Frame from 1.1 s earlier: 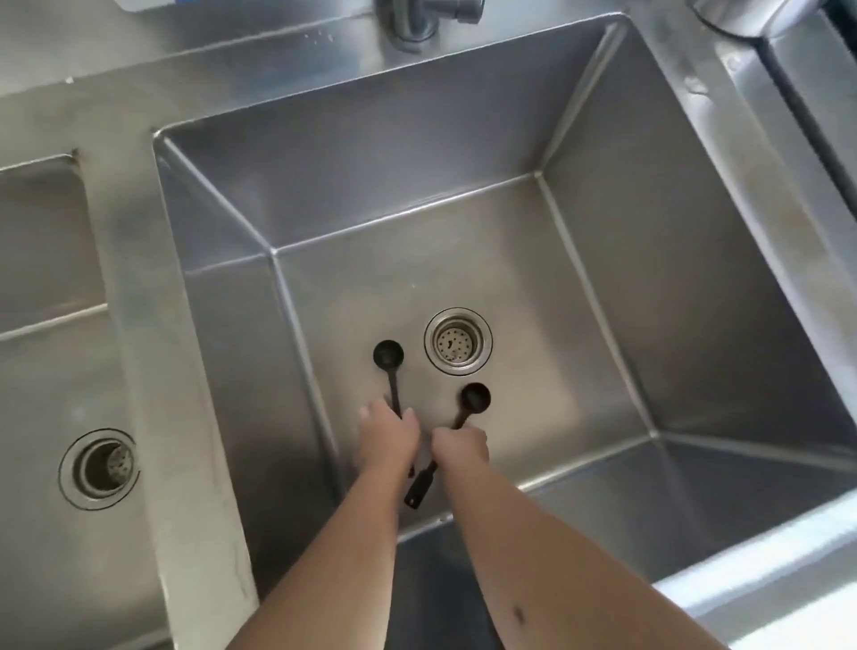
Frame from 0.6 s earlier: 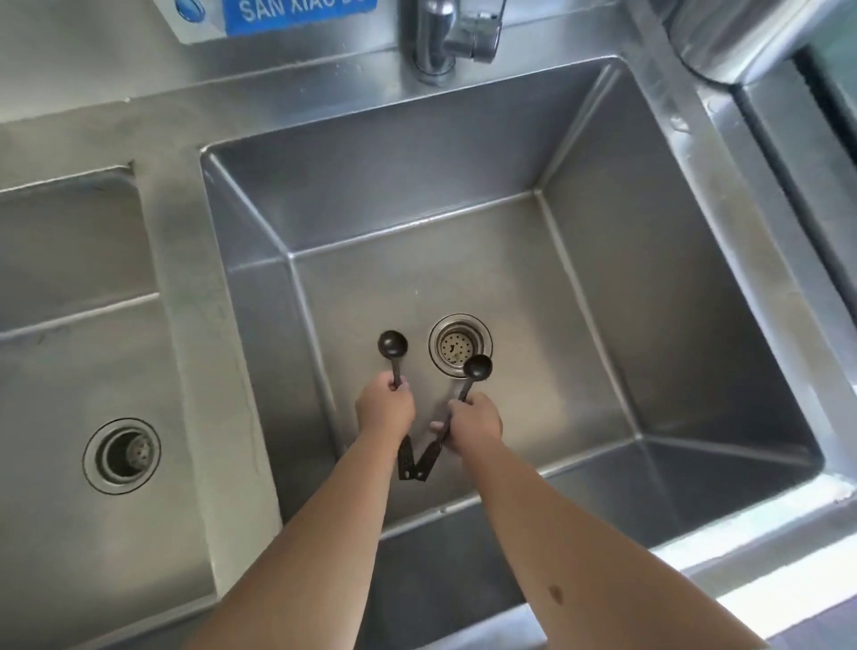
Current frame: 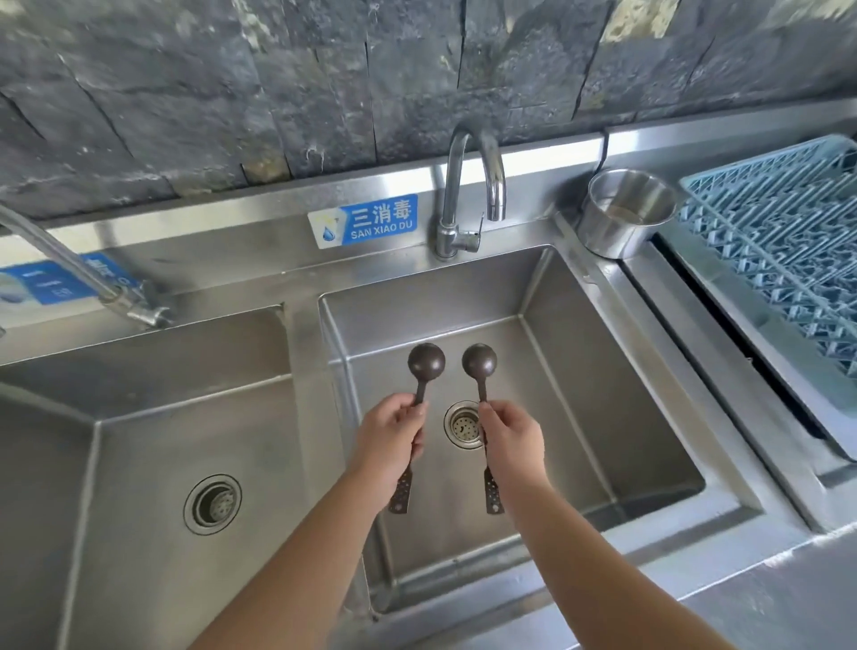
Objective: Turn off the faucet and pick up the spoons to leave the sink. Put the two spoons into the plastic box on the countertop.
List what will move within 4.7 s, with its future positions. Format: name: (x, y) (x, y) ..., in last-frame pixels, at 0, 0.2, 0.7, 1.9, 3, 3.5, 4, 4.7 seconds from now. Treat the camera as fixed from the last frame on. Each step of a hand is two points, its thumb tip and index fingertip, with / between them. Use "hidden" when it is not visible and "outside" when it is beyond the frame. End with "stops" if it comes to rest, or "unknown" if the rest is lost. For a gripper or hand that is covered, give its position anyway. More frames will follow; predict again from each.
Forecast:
dark brown long-handled spoon: (414, 429) (407, 447) (388, 486) outside hidden hidden hidden hidden
dark brown long-handled spoon: (486, 429) (469, 454) (456, 492) hidden hidden hidden hidden hidden
left hand: (423, 406)/(428, 414) (411, 418)/(414, 434) (401, 456)/(403, 457) outside unknown
right hand: (485, 409)/(476, 423) (470, 433)/(472, 452) (453, 462)/(444, 472) unknown

